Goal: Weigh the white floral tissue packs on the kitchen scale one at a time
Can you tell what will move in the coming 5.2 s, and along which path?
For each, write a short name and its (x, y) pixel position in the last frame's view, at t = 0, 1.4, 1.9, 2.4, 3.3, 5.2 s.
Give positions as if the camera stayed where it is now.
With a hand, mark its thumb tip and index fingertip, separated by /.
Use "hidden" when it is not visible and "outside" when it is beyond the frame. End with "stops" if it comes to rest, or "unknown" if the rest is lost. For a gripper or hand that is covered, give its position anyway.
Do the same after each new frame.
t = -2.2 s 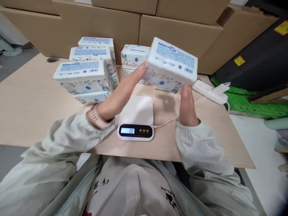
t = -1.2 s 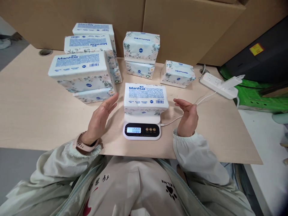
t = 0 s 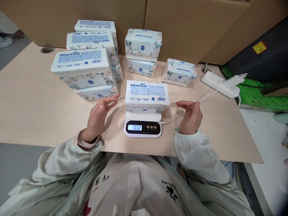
white floral tissue pack: (180, 72) (180, 72) (193, 59) (147, 98) (148, 55) (148, 55)
left hand: (104, 102)/(116, 101) (164, 58)/(163, 49) (174, 51)/(190, 54) (112, 103)/(117, 95) (109, 102)/(114, 99) unknown
right hand: (202, 101)/(178, 104) (204, 69)/(192, 74) (209, 75)/(201, 63) (173, 116)/(172, 99) (190, 110)/(176, 105) (114, 73)/(107, 64)

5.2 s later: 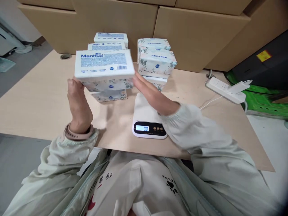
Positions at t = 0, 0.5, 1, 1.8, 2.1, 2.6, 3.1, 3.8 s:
white floral tissue pack: (105, 70) (152, 100) stops
right hand: (132, 77)/(123, 70) (175, 119)/(172, 102) (192, 114)/(177, 108) (195, 114)/(179, 115) (195, 115)/(180, 114) (196, 113)/(179, 114) (192, 113)/(176, 117) (191, 113)/(175, 118)

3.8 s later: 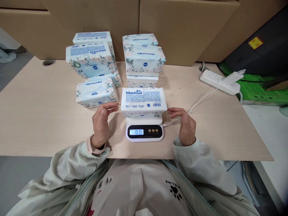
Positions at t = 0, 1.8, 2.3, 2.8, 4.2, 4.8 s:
white floral tissue pack: (97, 92) hidden (146, 97) stops

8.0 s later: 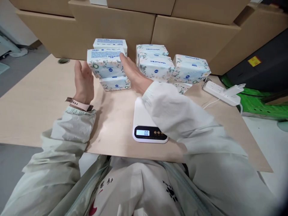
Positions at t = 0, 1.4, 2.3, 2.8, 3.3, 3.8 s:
white floral tissue pack: (106, 62) (154, 100) stops
left hand: (79, 57)/(98, 61) (120, 102)/(126, 103) (118, 101)/(126, 104) (118, 101)/(126, 104) (118, 101)/(126, 104) (116, 99)/(125, 103)
right hand: (117, 52)/(124, 56) (192, 113)/(179, 111) (193, 113)/(177, 118) stops

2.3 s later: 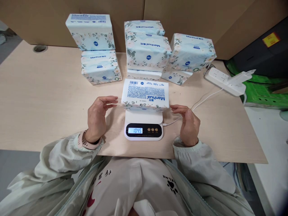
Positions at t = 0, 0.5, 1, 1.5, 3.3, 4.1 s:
white floral tissue pack: (101, 67) (101, 67) (101, 67) (101, 67) (97, 70) (147, 102)
left hand: (102, 98)/(113, 101) (101, 98)/(113, 101) (101, 98)/(113, 101) (99, 96)/(112, 100) (65, 69)/(87, 74) (114, 110)/(123, 103)
right hand: (190, 109)/(173, 114) (190, 109)/(172, 114) (191, 109)/(173, 115) (192, 109)/(173, 115) (96, 59)/(112, 57) (171, 120)/(172, 103)

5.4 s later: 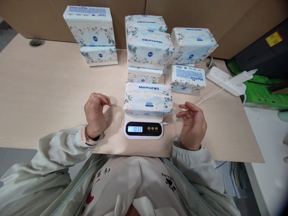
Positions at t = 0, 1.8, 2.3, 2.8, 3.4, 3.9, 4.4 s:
white floral tissue pack: (148, 99) (216, 59) (202, 67) stops
white floral tissue pack: (90, 26) (90, 26) (90, 26) (88, 26) (81, 38) (75, 50) (140, 73)
white floral tissue pack: (99, 55) (99, 55) (99, 55) (99, 55) (96, 66) (90, 78) (74, 79)
left hand: (97, 94)/(105, 105) (197, 65)/(198, 66) unknown
right hand: (199, 109)/(186, 104) (215, 76)/(225, 72) (188, 42)/(165, 37) (114, 7)/(108, 24) (88, 24)/(106, 32) (89, 44)/(98, 44) (171, 107)/(156, 88)

